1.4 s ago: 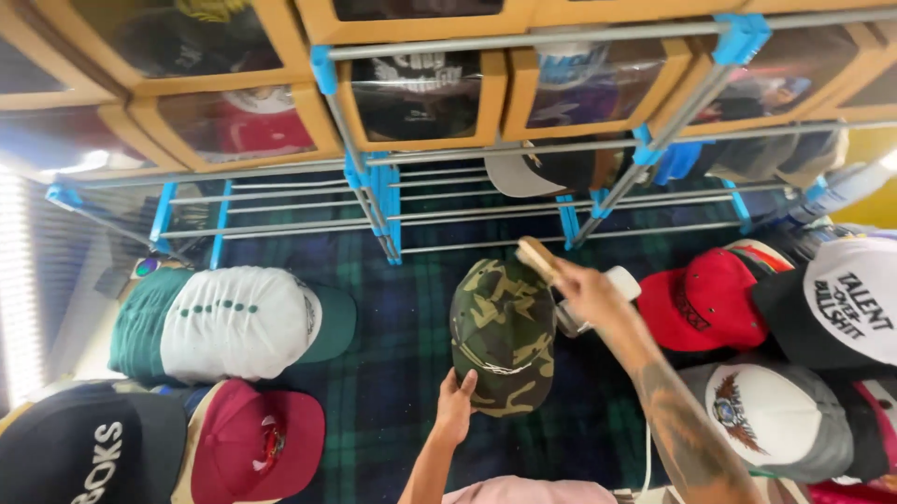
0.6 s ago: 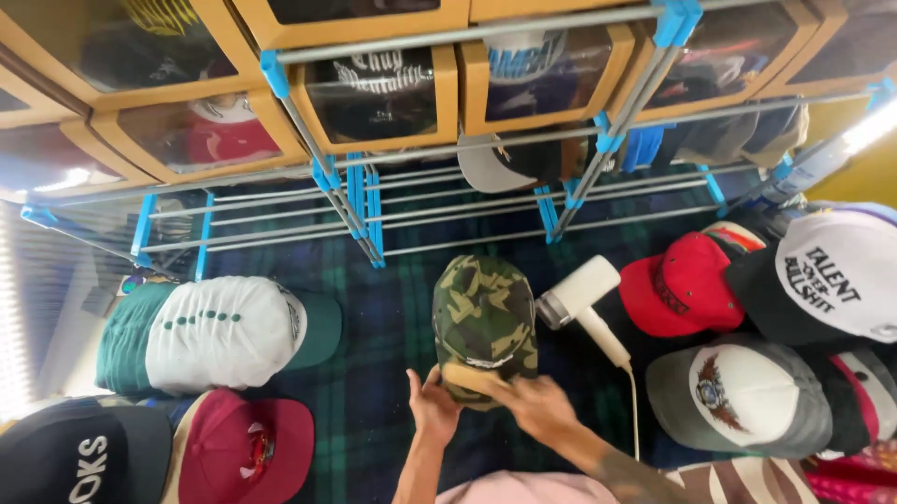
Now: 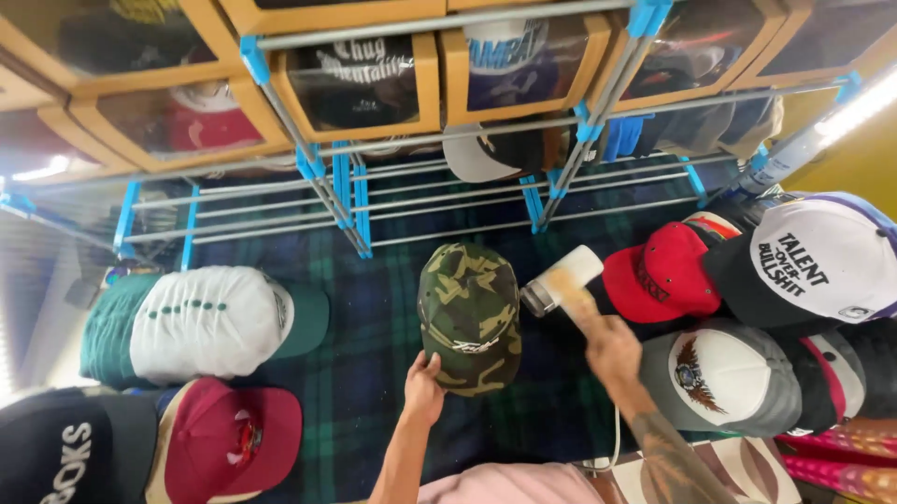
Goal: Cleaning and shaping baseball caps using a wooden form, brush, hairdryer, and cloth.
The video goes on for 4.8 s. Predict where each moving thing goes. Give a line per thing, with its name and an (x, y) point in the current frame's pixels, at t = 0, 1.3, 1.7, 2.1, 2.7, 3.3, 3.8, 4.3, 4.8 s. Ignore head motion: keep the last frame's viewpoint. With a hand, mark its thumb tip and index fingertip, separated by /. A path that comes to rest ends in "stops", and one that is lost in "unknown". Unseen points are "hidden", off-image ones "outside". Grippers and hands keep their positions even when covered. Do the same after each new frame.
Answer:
wooden brush: (572, 297) (536, 371) (515, 373) (452, 363) (466, 277) (531, 303) (473, 233) (523, 390) (528, 377)
left hand: (438, 353)/(441, 344) (432, 355)/(424, 352) (427, 352)/(447, 342) (436, 356)/(443, 354) (438, 347)/(445, 346) (438, 344)/(447, 340) (439, 343)/(448, 341) (433, 378)/(435, 348) (438, 361)/(430, 351)
right hand: (597, 326)/(585, 305) (555, 394)/(546, 373) (542, 397)/(526, 382) (480, 390)/(458, 365) (495, 291)/(474, 277) (537, 327)/(537, 310) (491, 243)/(474, 235) (526, 415)/(528, 387) (534, 417)/(535, 385)

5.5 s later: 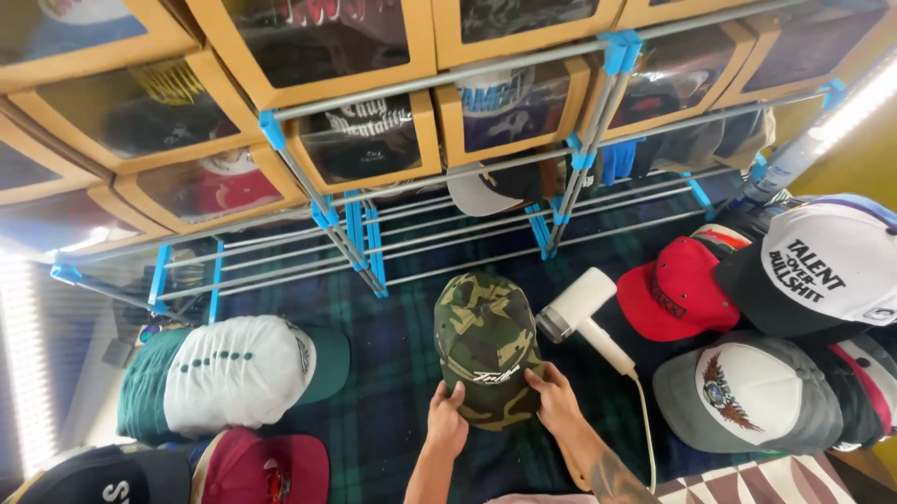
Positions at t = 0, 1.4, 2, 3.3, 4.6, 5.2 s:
camouflage baseball cap: (486, 347) (509, 377) (520, 352) (473, 346) (489, 203) (496, 199)
left hand: (459, 396)/(461, 373) (516, 373)/(506, 384) (453, 350)/(461, 345) (479, 389)/(445, 359) (443, 192)/(436, 185) (457, 218)/(449, 204)
right hand: (526, 371)/(525, 368) (527, 348)/(521, 343) (558, 340)/(549, 321) (529, 340)/(518, 318) (528, 180)/(529, 166) (535, 229)/(543, 209)

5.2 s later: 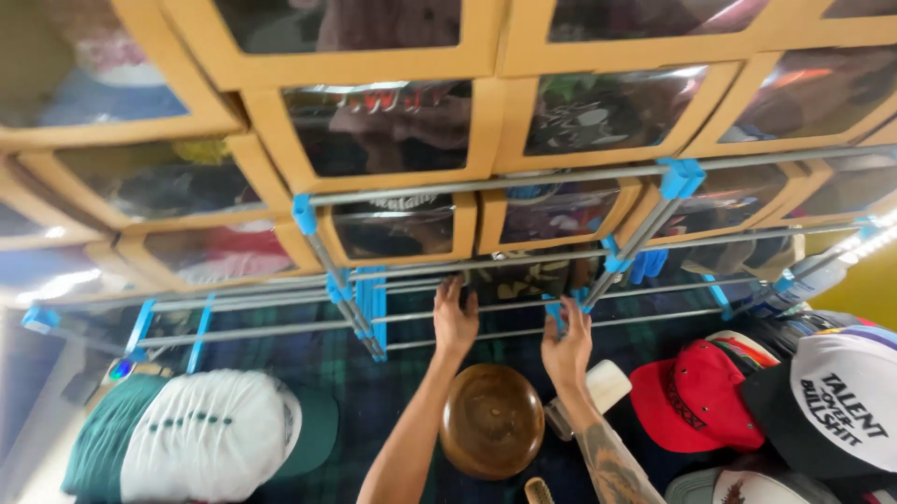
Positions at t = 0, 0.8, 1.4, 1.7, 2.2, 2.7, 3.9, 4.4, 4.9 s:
black BOKS baseball cap: hidden outside outside outside (461, 499) outside (503, 490) (498, 482) outside
left hand: (471, 294)/(463, 278) outside outside outside (435, 443)/(458, 442) (402, 423)/(474, 416) (491, 370)/(492, 374) (472, 359)/(476, 375) (438, 393)/(470, 382)
right hand: (551, 316)/(562, 297) outside/(132, 488) outside (316, 454)/(318, 440) (527, 462)/(528, 456) (543, 475)/(543, 460) outside outside (553, 409)/(533, 395)

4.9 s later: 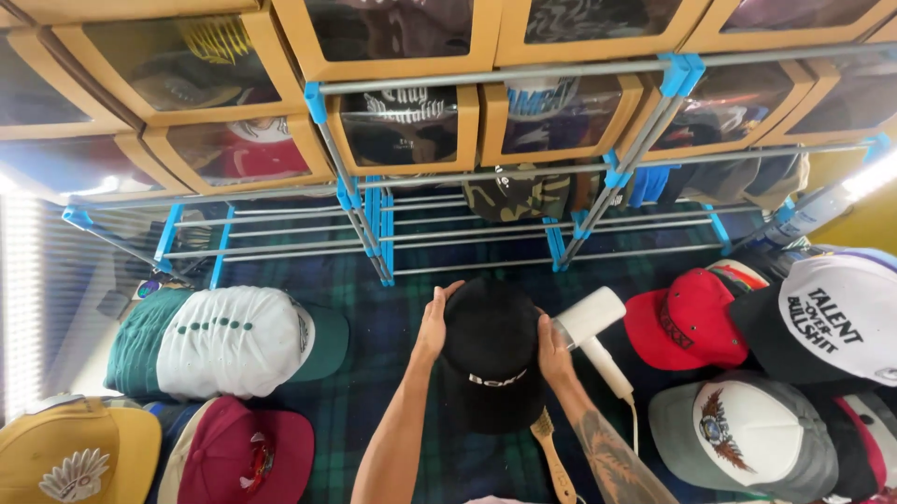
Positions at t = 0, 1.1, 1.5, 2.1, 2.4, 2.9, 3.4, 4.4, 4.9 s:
black BOKS baseball cap: (492, 353) (487, 349) (486, 350) (486, 351) (487, 335) (490, 355) (492, 360) (487, 352) (486, 352)
white hairdryer-style steamer: (589, 318) (570, 372) (578, 384) (595, 371) (529, 420) (582, 283) (448, 252) (582, 365) (586, 382)
left hand: (438, 287)/(468, 282) (461, 389)/(460, 389) (462, 389)/(459, 386) (461, 391)/(460, 392) (458, 391)/(456, 401) (451, 389)/(456, 380) (451, 388)/(459, 383) (448, 393)/(460, 404) (446, 392)/(459, 404)
right hand: (544, 309)/(528, 301) (567, 433)/(571, 437) (559, 439)/(569, 448) (572, 428)/(575, 417) (546, 479)/(561, 484) (588, 349)/(591, 339) (487, 300)/(487, 287) (597, 438)/(595, 429) (585, 454)/(583, 439)

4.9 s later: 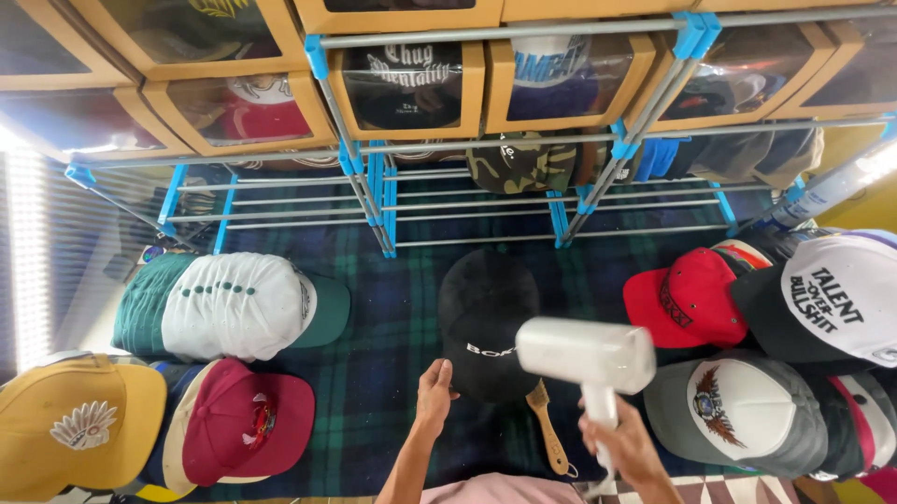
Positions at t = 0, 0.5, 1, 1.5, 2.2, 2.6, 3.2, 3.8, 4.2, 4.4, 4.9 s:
wooden brush: (547, 426) (547, 426) (547, 426) (547, 426) (547, 426) (547, 426) (547, 426) (541, 405) (571, 348) (527, 297) (507, 277)
white hairdryer-style steamer: (584, 353) (582, 268) (589, 349) (568, 382) (627, 318) (642, 307) (584, 284) stops
left hand: (446, 360)/(459, 373) (447, 363)/(459, 374) (448, 359)/(454, 378) (448, 360)/(452, 380) (448, 359)/(455, 378) (449, 360)/(453, 380) (446, 361)/(452, 380) (446, 364)/(458, 369) (499, 315)/(481, 282) (509, 315)/(476, 280) (499, 339)/(451, 305)
right hand: (580, 421)/(578, 408) (572, 335)/(575, 324) (590, 428)/(585, 412) (593, 449)/(590, 432) (603, 392)/(604, 378) (623, 371)/(630, 368) (595, 333)/(608, 316) (531, 425)/(551, 413) (572, 374)/(579, 354) (528, 328)/(533, 298) (532, 310)/(525, 281)

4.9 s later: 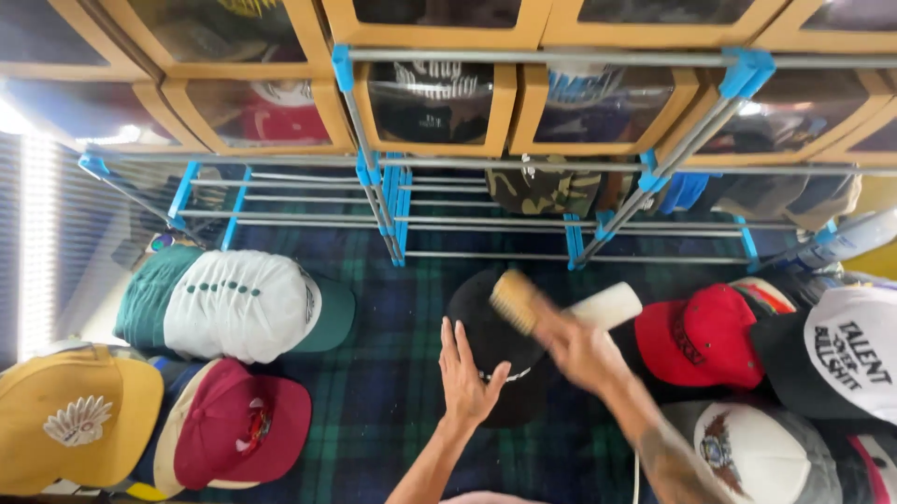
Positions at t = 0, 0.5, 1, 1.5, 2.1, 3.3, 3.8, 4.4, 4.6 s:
wooden brush: (521, 308) (471, 277) (518, 281) (562, 285) (554, 286) (583, 405) (514, 338) (440, 311) (453, 267)
black BOKS baseball cap: (496, 344) (498, 348) (499, 330) (496, 345) (496, 346) (495, 345) (494, 350) (501, 363) (498, 345)
left hand: (507, 363)/(459, 323) (503, 380)/(444, 340) (437, 370)/(454, 362) (456, 365)/(454, 365) (454, 365)/(445, 370) (430, 367)/(471, 359) (446, 364)/(474, 366) (457, 365)/(451, 373) (456, 364)/(451, 371)
right hand: (542, 335)/(537, 303) (487, 281)/(476, 269) (442, 358)/(442, 366) (572, 309)/(569, 298) (570, 316)/(557, 296) (590, 430)/(585, 412) (536, 355)/(528, 328) (461, 315)/(444, 308) (472, 259)/(475, 271)

